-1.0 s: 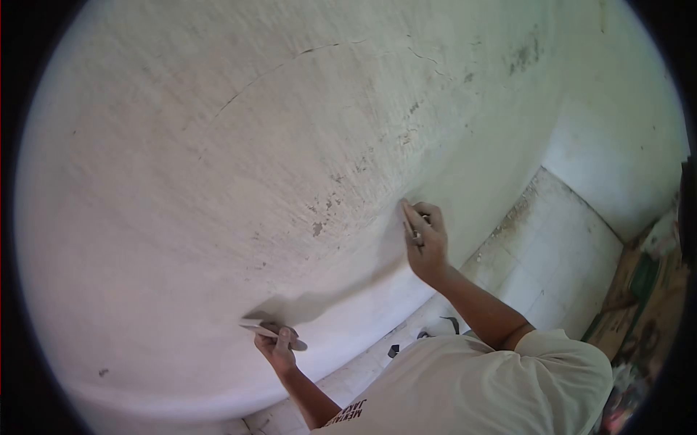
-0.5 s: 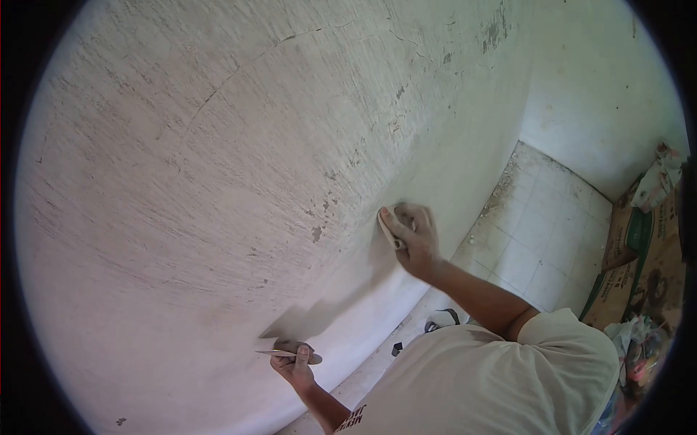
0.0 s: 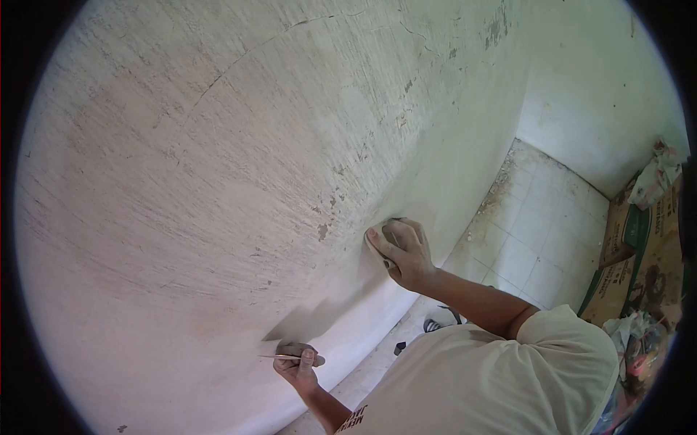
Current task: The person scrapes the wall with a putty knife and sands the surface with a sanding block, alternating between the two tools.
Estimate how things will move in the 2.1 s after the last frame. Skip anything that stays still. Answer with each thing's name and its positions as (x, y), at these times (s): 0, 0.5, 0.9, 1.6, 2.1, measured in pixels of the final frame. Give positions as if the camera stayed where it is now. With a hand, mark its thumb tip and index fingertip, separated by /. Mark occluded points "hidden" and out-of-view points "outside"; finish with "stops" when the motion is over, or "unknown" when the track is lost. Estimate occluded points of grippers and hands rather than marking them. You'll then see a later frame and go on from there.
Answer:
putty knife: (292, 358) (291, 358) (292, 357) (331, 316) (398, 218)
sanding block: (382, 244) (412, 205) (434, 171) (480, 94) (495, 89)
left hand: (310, 349)/(302, 353) (310, 350)/(300, 355) (311, 349)/(302, 352) (355, 302)/(340, 311) (415, 204)/(401, 218)
right hand: (390, 246)/(370, 229) (409, 207)/(401, 191) (444, 181)/(434, 151) (484, 108)/(482, 78) (495, 97)/(495, 77)

